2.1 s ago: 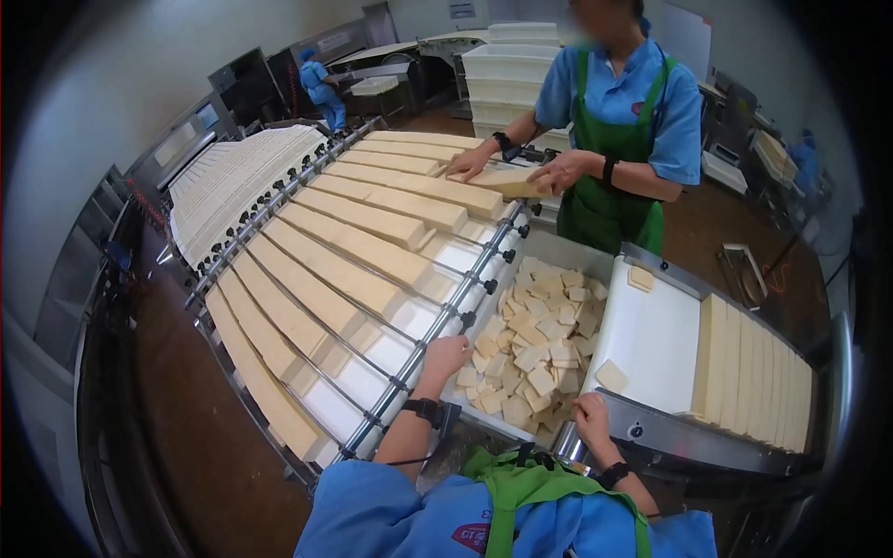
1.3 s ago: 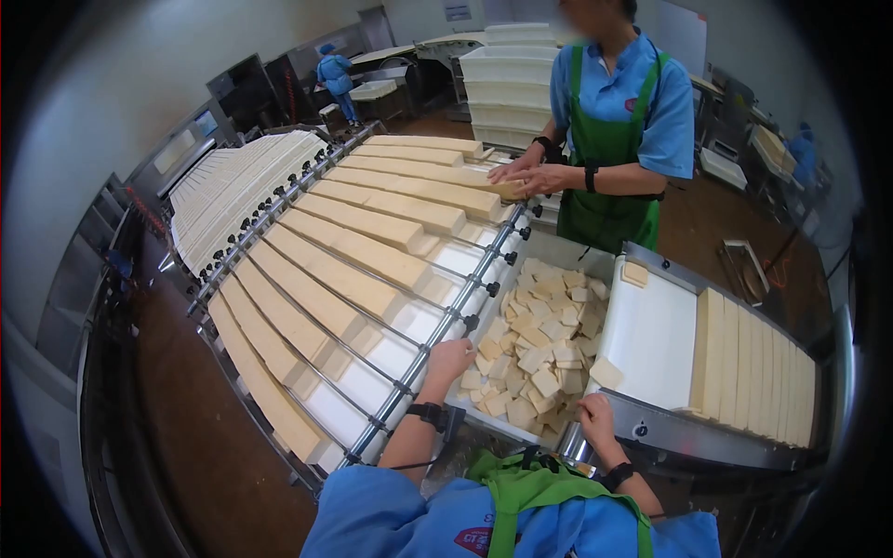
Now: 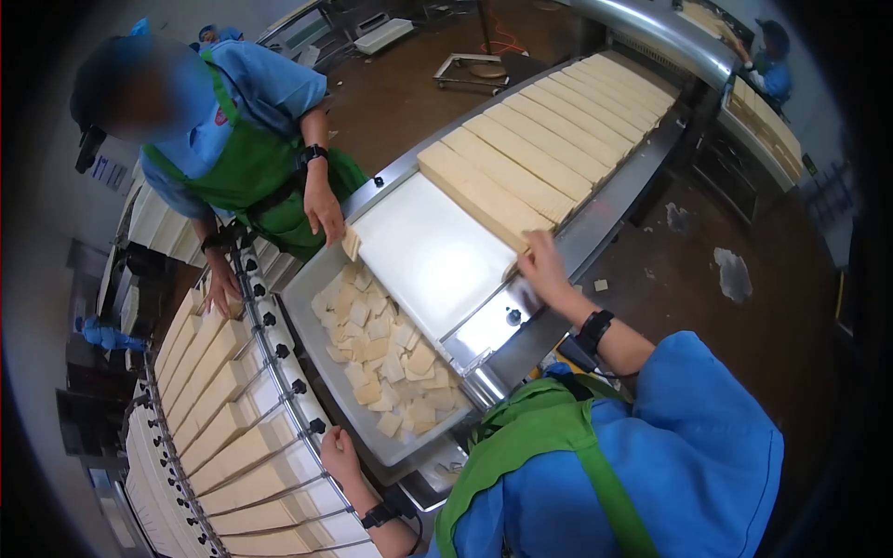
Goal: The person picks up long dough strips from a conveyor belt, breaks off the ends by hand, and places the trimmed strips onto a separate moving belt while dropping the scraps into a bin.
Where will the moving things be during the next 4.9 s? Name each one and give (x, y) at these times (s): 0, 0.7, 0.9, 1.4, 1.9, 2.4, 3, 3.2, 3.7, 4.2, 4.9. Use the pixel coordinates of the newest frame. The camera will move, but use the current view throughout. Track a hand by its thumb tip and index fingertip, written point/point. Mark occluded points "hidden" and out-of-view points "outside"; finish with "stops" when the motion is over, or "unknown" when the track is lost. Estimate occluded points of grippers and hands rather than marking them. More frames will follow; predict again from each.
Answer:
long dough strip: (479, 198) (475, 188) (478, 186) (413, 260) (340, 552) outside outside outside outside stops
small square dough scrap: hidden hidden hidden hidden hidden (420, 553) (412, 542) (398, 509) (414, 372) stops
left hand: (344, 432)/(338, 427) (433, 166)/(423, 155) (438, 165)/(429, 156) (370, 277)/(351, 283) outside/(305, 553) outside (399, 556)/outside stops
right hand: (523, 257)/(526, 235) (512, 246)/(530, 221) (512, 247)/(529, 222) (483, 260)/(471, 226) (403, 508)/(388, 495) outside (392, 552)/(361, 553) (380, 516)/(350, 519) (430, 366)/(412, 356) (442, 376)/(427, 375) (440, 377)/(429, 377)

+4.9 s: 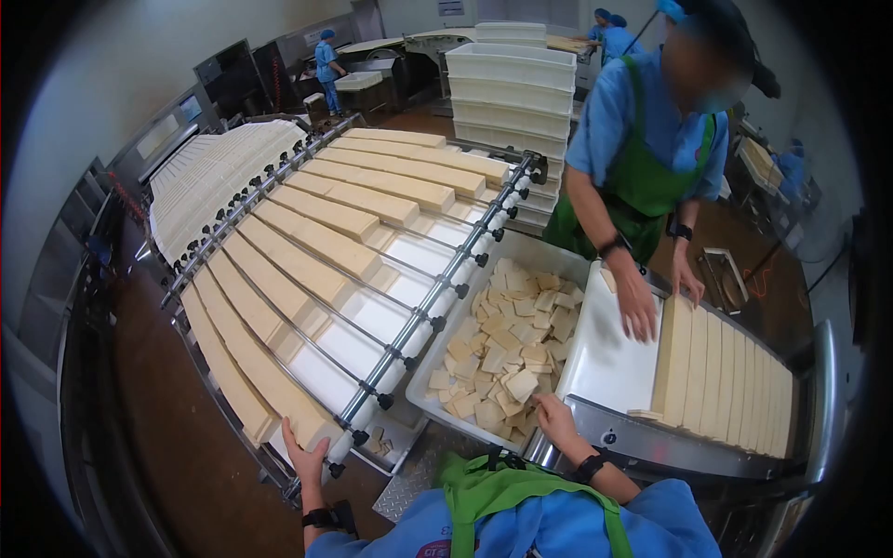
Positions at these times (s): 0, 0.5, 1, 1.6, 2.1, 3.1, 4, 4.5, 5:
long dough strip: (695, 368) (695, 368) (695, 368) (695, 368) (695, 368) (695, 368) (695, 368) (685, 348) (613, 332)
left hand: (328, 442)/(286, 418) (327, 440)/(288, 418) (326, 438)/(289, 418) (321, 436)/(288, 418) (323, 435)/(289, 417) (324, 423)/(310, 404) (615, 356)/(625, 331) (667, 308)/(668, 293) (572, 296)/(561, 288)
right hand: (541, 408)/(536, 399) (542, 407)/(537, 398) (542, 408)/(538, 399) (541, 408)/(538, 399) (541, 407)/(538, 399) (554, 411)/(552, 398) (642, 414)/(676, 409) (646, 408)/(666, 403) (625, 389)/(647, 362)

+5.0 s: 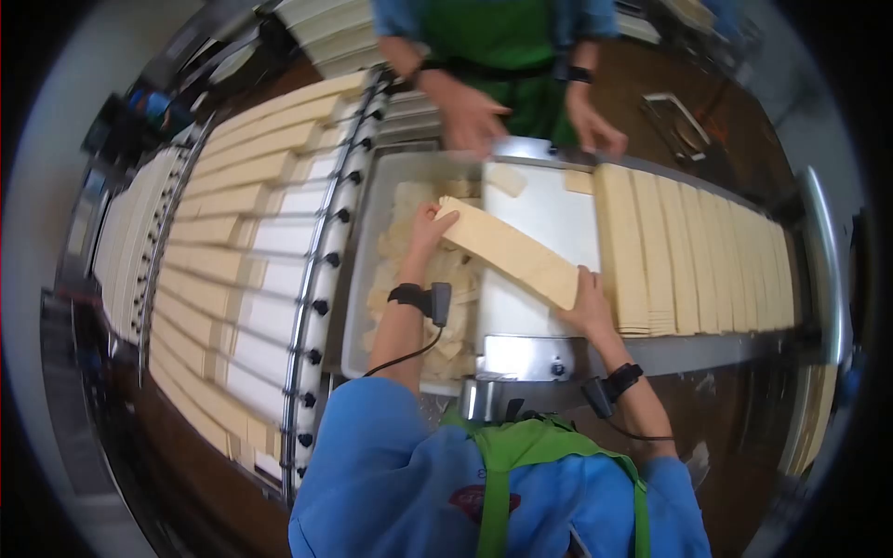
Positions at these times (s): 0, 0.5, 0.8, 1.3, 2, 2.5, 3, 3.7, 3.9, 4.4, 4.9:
long dough strip: (509, 252) (254, 398) (245, 406) (224, 398) (217, 384) stops
long dough strip: (654, 252) (654, 252) (654, 252) (654, 252) (654, 252) (654, 252) (620, 255) (468, 273) (323, 328) (259, 360) (248, 354)
left hand: (457, 215)/(443, 209) (201, 361)/(210, 357) (220, 365)/(224, 368) (208, 374)/(206, 373) (275, 407)/(268, 405) (438, 312)/(438, 288) (610, 189)/(610, 169) (410, 255)/(386, 247) (246, 310)/(244, 311) (227, 332)/(224, 332) (213, 338)/(207, 333)
right hand: (559, 308)/(581, 268) (319, 417)/(314, 390) (288, 431)/(280, 408) (276, 412)/(260, 388) (488, 332)/(491, 304) (614, 321)/(639, 316) (614, 321)/(642, 306) (539, 309)/(550, 261) (405, 361)/(406, 298) (283, 375)/(266, 347) (281, 367)/(268, 345)

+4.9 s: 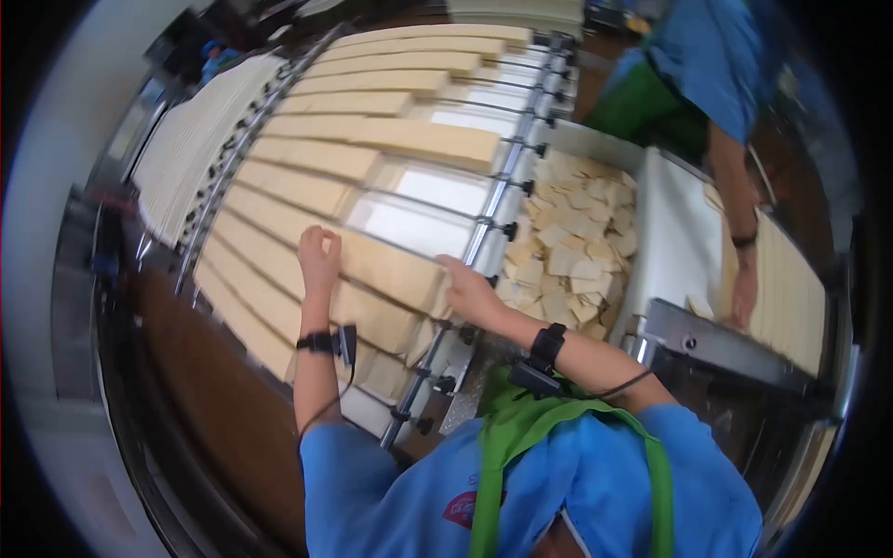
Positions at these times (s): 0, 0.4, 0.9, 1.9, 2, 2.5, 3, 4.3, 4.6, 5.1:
long dough strip: (389, 269) (358, 255) (358, 255) (358, 255) (358, 255) (358, 255) (358, 255) hidden hidden hidden
long dough strip: (759, 276) (759, 276) (759, 276) (693, 251) (678, 243) (468, 246) (398, 221) (352, 209) stops
long dough strip: (770, 282) (770, 282) (770, 282) (770, 282) (770, 282) (770, 282) (770, 282) (770, 282) (739, 264) (712, 251)
left hand: (338, 242)/(330, 233) (475, 292)/(484, 268) (722, 258)/(729, 240) (668, 214)/(657, 191) (656, 208)/(638, 195) (383, 199)/(380, 201) (469, 228)/(463, 199) (728, 230)/(732, 211) (737, 211)/(738, 200) (678, 205)/(671, 185)
right hand: (450, 289)/(438, 260) (614, 271)/(619, 244) (738, 314)/(752, 318) (719, 305)/(735, 281) (707, 294)/(725, 266) (561, 252)/(569, 215) (482, 245)/(481, 211) (732, 314)/(749, 317) (731, 315)/(748, 317) (723, 313)/(743, 290)

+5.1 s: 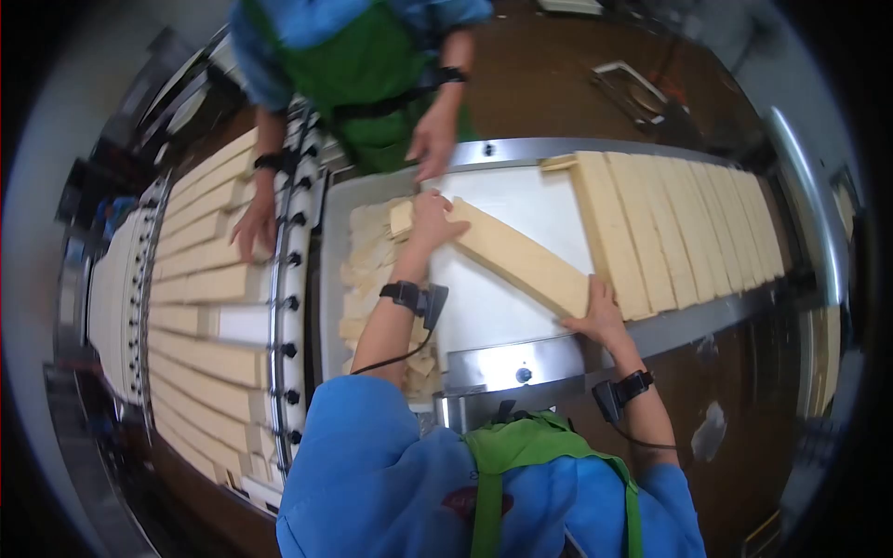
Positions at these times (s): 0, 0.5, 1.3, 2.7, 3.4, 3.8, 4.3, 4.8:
long dough strip: (519, 259) (266, 333) (195, 348) (234, 311) (234, 311) hidden hidden hidden
long dough strip: (638, 233) (638, 233) (638, 233) (611, 235) (534, 255) (278, 378) (251, 503) (232, 496)
left hand: (463, 225)/(448, 206) (217, 309)/(225, 303) (220, 309)/(211, 301) (586, 180)/(585, 163) (479, 234)/(461, 217) (214, 364)/(212, 360) (222, 472)/(225, 468) (209, 475)/(201, 470)
right hand: (566, 321)/(593, 278) (354, 322)/(360, 280) (270, 325)/(264, 300) (604, 304)/(635, 297) (588, 307)/(607, 263) (371, 388)/(360, 340) (280, 519)/(279, 508) (275, 504)/(264, 494)

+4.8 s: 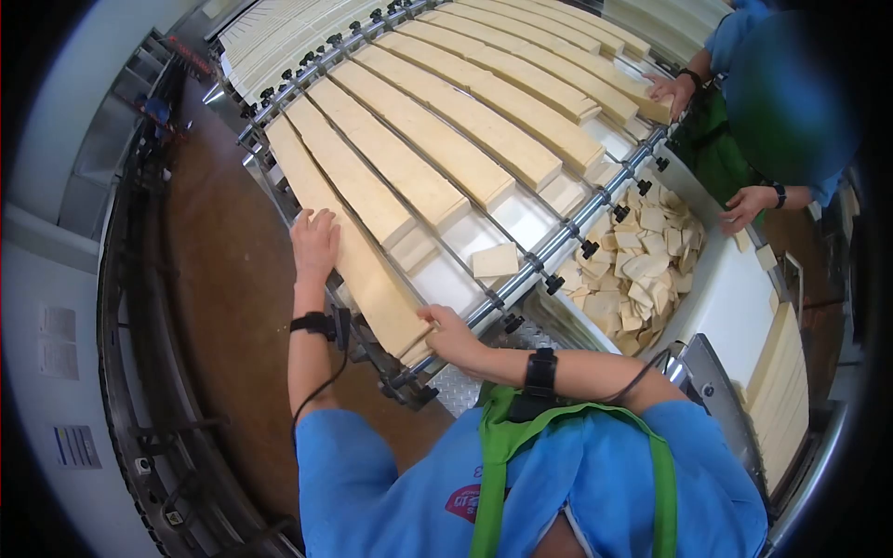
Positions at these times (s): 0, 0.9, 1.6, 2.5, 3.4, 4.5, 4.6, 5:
long dough strip: (775, 382) (775, 382) (775, 382) (775, 382) (775, 382) (751, 342) (749, 332) (724, 307)
left hand: (338, 229)/(333, 216) (497, 291)/(491, 255) (498, 275)/(490, 254) (424, 346)/(419, 325) (671, 290)/(681, 277) (774, 304)/(777, 288) (768, 292)/(769, 274) (727, 275)/(718, 253)
right hand: (431, 337)/(420, 312) (662, 306)/(663, 289) (660, 336)/(658, 323) (656, 334)/(653, 321) (745, 393)/(749, 390) (745, 387)/(756, 393) (745, 385)/(758, 386) (745, 363)/(763, 337)

